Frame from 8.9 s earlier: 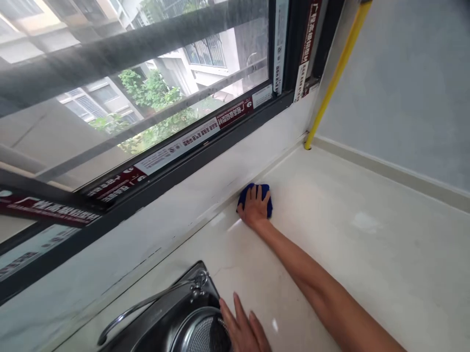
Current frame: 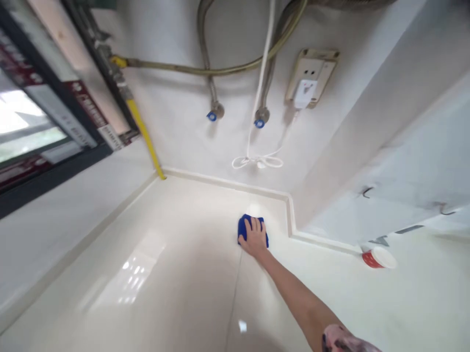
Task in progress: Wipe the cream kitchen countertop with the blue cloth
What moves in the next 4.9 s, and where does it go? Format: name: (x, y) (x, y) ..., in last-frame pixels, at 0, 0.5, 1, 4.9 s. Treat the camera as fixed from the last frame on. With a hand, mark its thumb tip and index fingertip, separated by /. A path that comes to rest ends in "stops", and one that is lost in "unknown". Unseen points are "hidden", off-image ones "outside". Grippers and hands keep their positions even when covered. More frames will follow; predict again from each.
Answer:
blue cloth: (253, 232) (218, 343) outside (368, 351)
right hand: (243, 236)/(248, 220) outside outside (348, 349)/(359, 321)

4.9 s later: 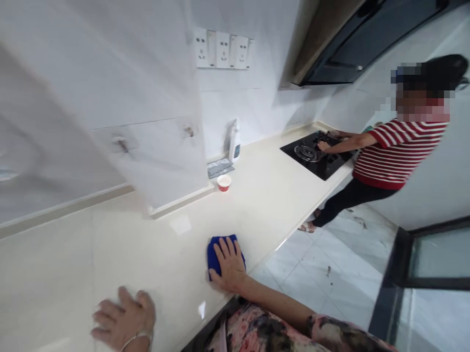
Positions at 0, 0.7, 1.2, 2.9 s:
blue cloth: (225, 257) (207, 279) outside outside
left hand: (143, 292)/(125, 287) outside outside unknown
right hand: (212, 271)/(217, 244) (205, 294)/(192, 278) outside outside

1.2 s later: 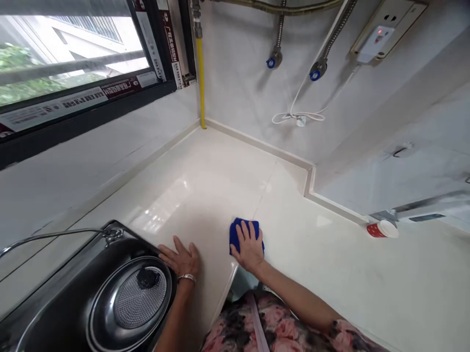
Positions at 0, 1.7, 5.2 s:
blue cloth: (246, 238) (193, 269) hidden
left hand: (189, 244)/(173, 239) outside unknown
right hand: (232, 247)/(237, 226) (189, 287)/(174, 276) unknown

